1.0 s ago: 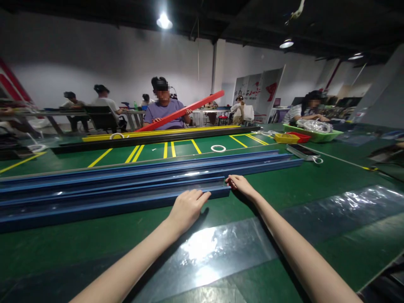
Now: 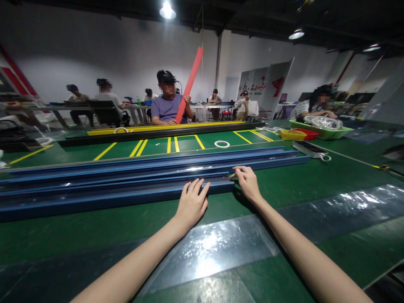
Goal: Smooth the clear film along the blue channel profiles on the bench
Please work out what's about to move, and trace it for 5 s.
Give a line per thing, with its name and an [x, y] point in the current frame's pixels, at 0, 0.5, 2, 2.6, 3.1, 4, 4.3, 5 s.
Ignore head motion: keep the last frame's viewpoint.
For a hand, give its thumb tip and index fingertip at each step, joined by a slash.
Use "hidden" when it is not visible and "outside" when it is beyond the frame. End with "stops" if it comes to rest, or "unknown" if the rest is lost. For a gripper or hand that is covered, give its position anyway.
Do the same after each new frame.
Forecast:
left hand: [205, 198]/[210, 185] [205, 197]/[210, 185] [198, 191]/[196, 187] [199, 191]/[195, 189] [198, 192]/[196, 188] [197, 191]/[194, 190] [197, 191]/[196, 190] [197, 190]/[198, 187]
right hand: [234, 172]/[227, 179] [238, 173]/[237, 175] [230, 180]/[230, 182] stops

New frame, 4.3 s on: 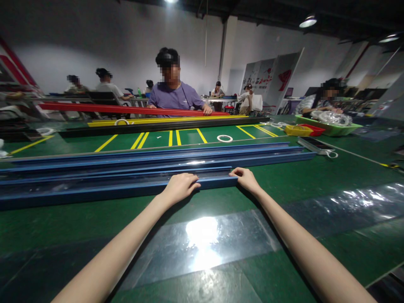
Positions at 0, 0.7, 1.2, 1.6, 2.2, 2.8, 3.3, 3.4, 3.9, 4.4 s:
long blue channel profile: [106, 192] [106, 191] [105, 192] [105, 192] [106, 192] [106, 191] [105, 191] [104, 192] [96, 189] [89, 190]
clear plastic film strip: [109, 185] [109, 185] [108, 185] [108, 186] [108, 185] [108, 185] [107, 185] [107, 186] [98, 183] [91, 184]
left hand: [199, 184]/[198, 183] [200, 184]/[200, 180] [200, 183]/[197, 183] [200, 185]/[198, 182] [201, 185]/[197, 182] [201, 185]/[197, 182] [201, 185]/[197, 182] [200, 185]/[197, 182] [199, 186]/[196, 182] [182, 186]/[174, 184]
right hand: [230, 174]/[231, 177] [231, 174]/[231, 177] [231, 174]/[231, 177] [231, 175]/[231, 177] [233, 175]/[232, 178] [233, 175]/[232, 178] [233, 175]/[232, 178] [233, 175]/[232, 178] [243, 171]/[236, 170] [215, 162]/[210, 165]

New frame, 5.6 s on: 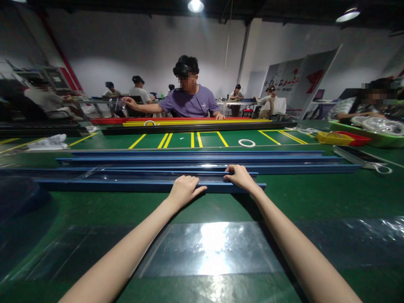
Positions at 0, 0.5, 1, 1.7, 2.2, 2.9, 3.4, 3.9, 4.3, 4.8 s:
long blue channel profile: [126, 183] [126, 183] [127, 183] [127, 183] [126, 182] [136, 184] [150, 185] [152, 185] stops
clear plastic film strip: [126, 178] [126, 177] [127, 177] [127, 177] [127, 176] [131, 177] [138, 178] stops
right hand: [225, 177]/[225, 174] [225, 177]/[225, 174] [225, 176]/[225, 174] [225, 176]/[225, 174] [225, 174]/[226, 175] [247, 176]/[244, 177] [253, 178]/[252, 178] [230, 178]/[234, 178] stops

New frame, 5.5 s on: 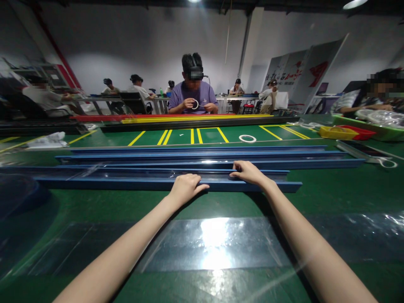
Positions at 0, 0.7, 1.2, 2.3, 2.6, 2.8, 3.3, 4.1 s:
long blue channel profile: [153, 182] [154, 183] [153, 182] [174, 182] stops
clear plastic film strip: [141, 175] [141, 175] [140, 175] [154, 174] stops
right hand: [230, 174]/[235, 173] [231, 174]/[235, 173] [231, 174]/[235, 174] [254, 174]/[259, 173] [255, 175]/[257, 173] [250, 175]/[253, 174] [228, 175]/[230, 172] [228, 173]/[231, 172]

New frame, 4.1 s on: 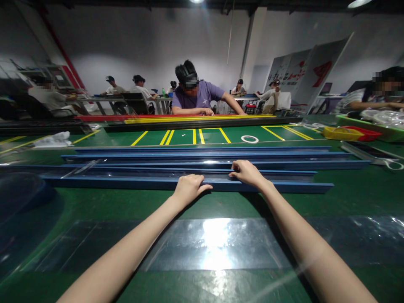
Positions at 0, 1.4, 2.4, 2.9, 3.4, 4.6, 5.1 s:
long blue channel profile: [177, 182] [203, 182] stops
clear plastic film strip: [158, 175] [171, 174] stops
right hand: [230, 174]/[233, 172] [258, 175]/[260, 174] [232, 176]/[237, 173] stops

